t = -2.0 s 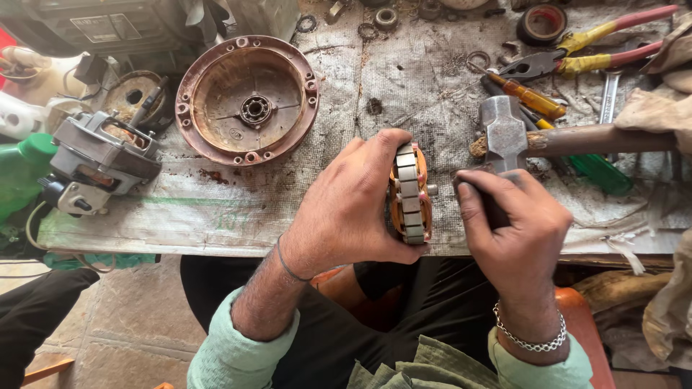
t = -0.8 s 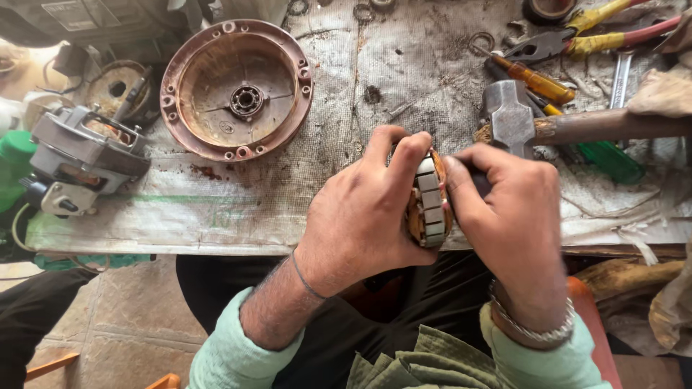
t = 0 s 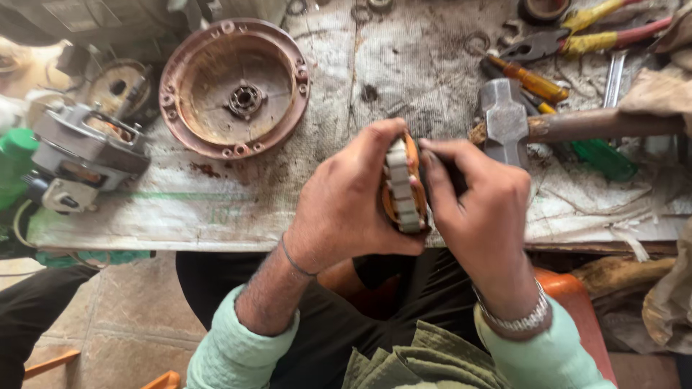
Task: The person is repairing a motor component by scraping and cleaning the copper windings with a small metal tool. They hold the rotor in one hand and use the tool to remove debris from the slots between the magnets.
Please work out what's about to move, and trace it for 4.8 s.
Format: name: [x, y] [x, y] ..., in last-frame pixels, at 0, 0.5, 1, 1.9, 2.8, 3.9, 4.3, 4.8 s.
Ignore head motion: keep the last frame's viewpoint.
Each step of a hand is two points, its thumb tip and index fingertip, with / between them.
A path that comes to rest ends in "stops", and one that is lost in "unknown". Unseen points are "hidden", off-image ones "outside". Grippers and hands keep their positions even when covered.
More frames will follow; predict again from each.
copper-wound motor rotor with steel shaft: [403, 184] [410, 184] [406, 183] [411, 193] [423, 197] [426, 194] [421, 191] [415, 189]
folded dark reddish-brown sandpaper: [451, 175] [452, 179] [467, 175] [476, 190] [467, 187] [469, 186] [459, 171] [456, 171]
left hand: [420, 236]/[401, 122] [422, 235]/[405, 125] [422, 234]/[397, 121] [421, 250]/[400, 128] [430, 244]/[414, 134] [430, 247]/[416, 130] [427, 247]/[415, 127] [423, 243]/[407, 125]
right hand: [427, 159]/[428, 147] [428, 158]/[429, 142] [447, 156]/[447, 141] [454, 174]/[450, 160] [437, 171]/[429, 157] [439, 166]/[435, 156] [437, 162]/[432, 153] [431, 163]/[430, 150]

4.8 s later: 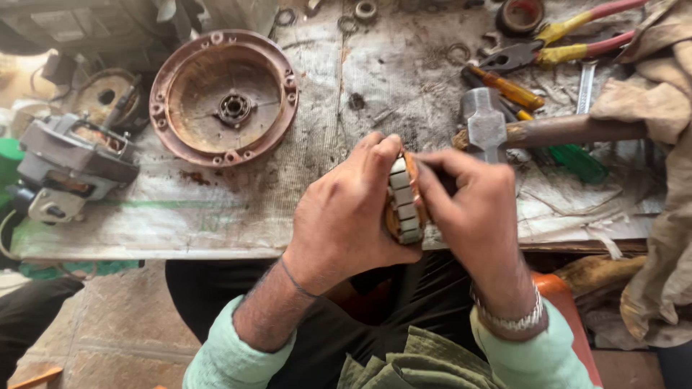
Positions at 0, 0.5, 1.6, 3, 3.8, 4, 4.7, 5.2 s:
copper-wound motor rotor with steel shaft: [404, 199] [399, 197] [396, 192] [389, 186] [403, 195] [401, 196] [406, 205] [399, 198]
folded dark reddish-brown sandpaper: [443, 180] [439, 181] [443, 185] [486, 183] [482, 185] [466, 199] [450, 194] [444, 199]
left hand: [413, 251]/[396, 137] [410, 248]/[388, 136] [412, 243]/[389, 133] [425, 238]/[381, 127] [429, 242]/[389, 130] [433, 252]/[397, 131] [427, 252]/[398, 145] [421, 247]/[390, 143]
right hand: [420, 173]/[418, 160] [416, 178]/[416, 162] [421, 178]/[422, 157] [473, 159]/[474, 146] [470, 161]/[471, 152] [445, 176]/[444, 162] [429, 181]/[425, 168] [420, 175]/[417, 159]

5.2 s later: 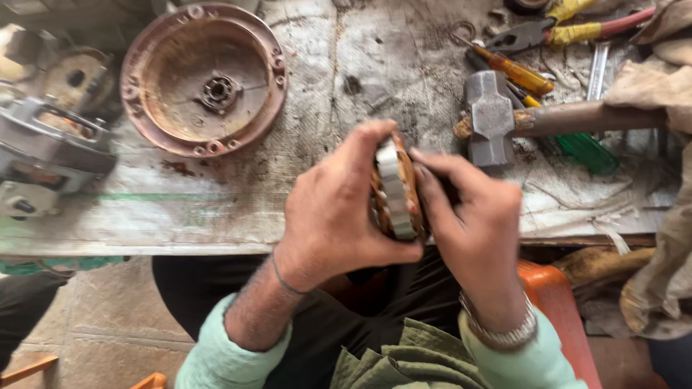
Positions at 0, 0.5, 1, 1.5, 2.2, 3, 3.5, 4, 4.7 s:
copper-wound motor rotor with steel shaft: [396, 187] [390, 185] [390, 184] [391, 186] [380, 183] [384, 186] [379, 187] [378, 191] [375, 173]
folded dark reddish-brown sandpaper: [443, 189] [444, 195] [443, 191] [443, 192] [434, 187] [437, 189] [435, 190] [528, 192] [496, 185]
left hand: [417, 238]/[388, 126] [412, 239]/[387, 123] [412, 241]/[387, 124] [414, 239]/[391, 124] [412, 239]/[383, 121] [414, 243]/[383, 125] [405, 242]/[377, 127] [402, 247]/[375, 128] [417, 240]/[353, 114]
right hand: [419, 162]/[416, 144] [419, 173]/[417, 152] [415, 166]/[413, 143] [420, 168]/[419, 147] [415, 181]/[417, 159] [414, 174]/[416, 154] [407, 181]/[411, 159] [500, 163]/[512, 145] [503, 155]/[499, 150]

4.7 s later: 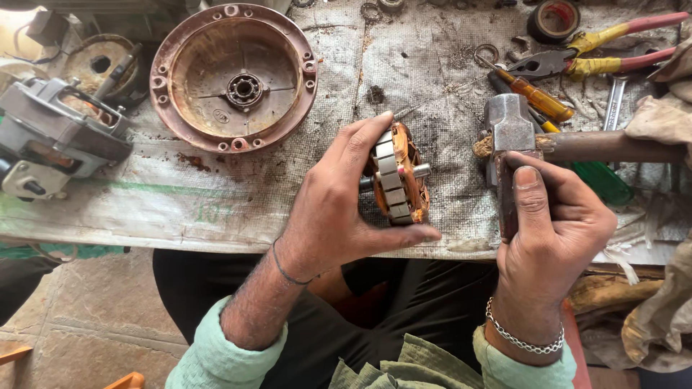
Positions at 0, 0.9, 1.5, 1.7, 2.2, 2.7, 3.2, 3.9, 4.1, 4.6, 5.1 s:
copper-wound motor rotor with steel shaft: [398, 175] [401, 191] [398, 186] [399, 187] [395, 185] [391, 185] [392, 188] [396, 188] [397, 189] [399, 188] [400, 196]
folded dark reddish-brown sandpaper: [512, 197] [456, 185] [448, 176] [446, 173] [443, 186] [447, 192] [470, 184] [465, 191] [463, 189] [468, 189] [461, 196]
left hand: [433, 245]/[383, 117] [426, 243]/[402, 124] [432, 240]/[400, 126] [422, 241]/[396, 127] [419, 237]/[393, 121] [416, 238]/[389, 124] [423, 243]/[387, 124] [424, 244]/[396, 124] [425, 242]/[395, 122] [429, 242]/[400, 125] [417, 251]/[403, 139]
right hand: [522, 169]/[517, 164] [434, 169]/[436, 155] [424, 164]/[426, 151] [427, 160]/[426, 150] [424, 164]/[423, 147] [425, 169]/[425, 149] [463, 165]/[462, 152] [450, 173]/[449, 161] [450, 171]/[448, 160] [464, 169]/[462, 157] [448, 165]/[443, 151]

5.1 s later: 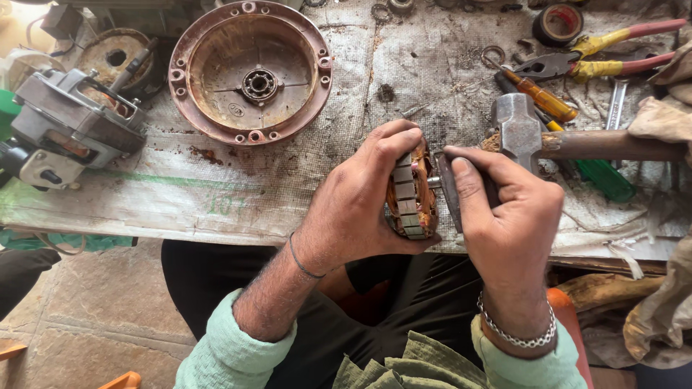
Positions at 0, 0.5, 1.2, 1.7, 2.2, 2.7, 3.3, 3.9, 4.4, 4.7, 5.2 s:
folded dark reddish-brown sandpaper: [469, 189] [499, 155] [503, 177] [495, 174] [504, 171] [491, 176] [481, 168] [466, 176] [457, 168] [460, 173] [451, 149]
right hand: [457, 160]/[453, 146] [507, 152]/[527, 108] [484, 194]/[502, 223] [489, 186]/[508, 212] [498, 183]/[523, 212] [492, 178]/[523, 198] [474, 171]/[507, 135] [445, 164]/[446, 152] [445, 158]/[446, 151] [444, 159]/[447, 150] [437, 155]/[442, 147]

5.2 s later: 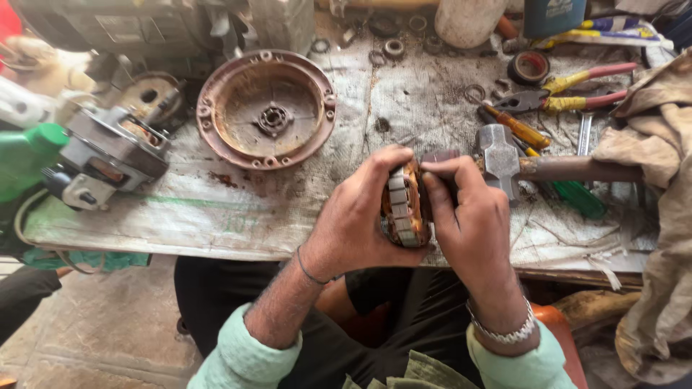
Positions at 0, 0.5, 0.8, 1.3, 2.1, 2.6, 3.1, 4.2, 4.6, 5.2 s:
folded dark reddish-brown sandpaper: [441, 175] [444, 179] [443, 177] [437, 192] [459, 186] [491, 172] [488, 175] [488, 184] [490, 186] [491, 166]
right hand: [429, 180]/[433, 173] [428, 183]/[434, 172] [424, 185]/[431, 172] [425, 181]/[434, 159] [441, 234]/[445, 155] [462, 202]/[486, 142] [457, 185]/[472, 156] [473, 187]/[480, 167] [479, 184]/[483, 170] [448, 192]/[478, 158]

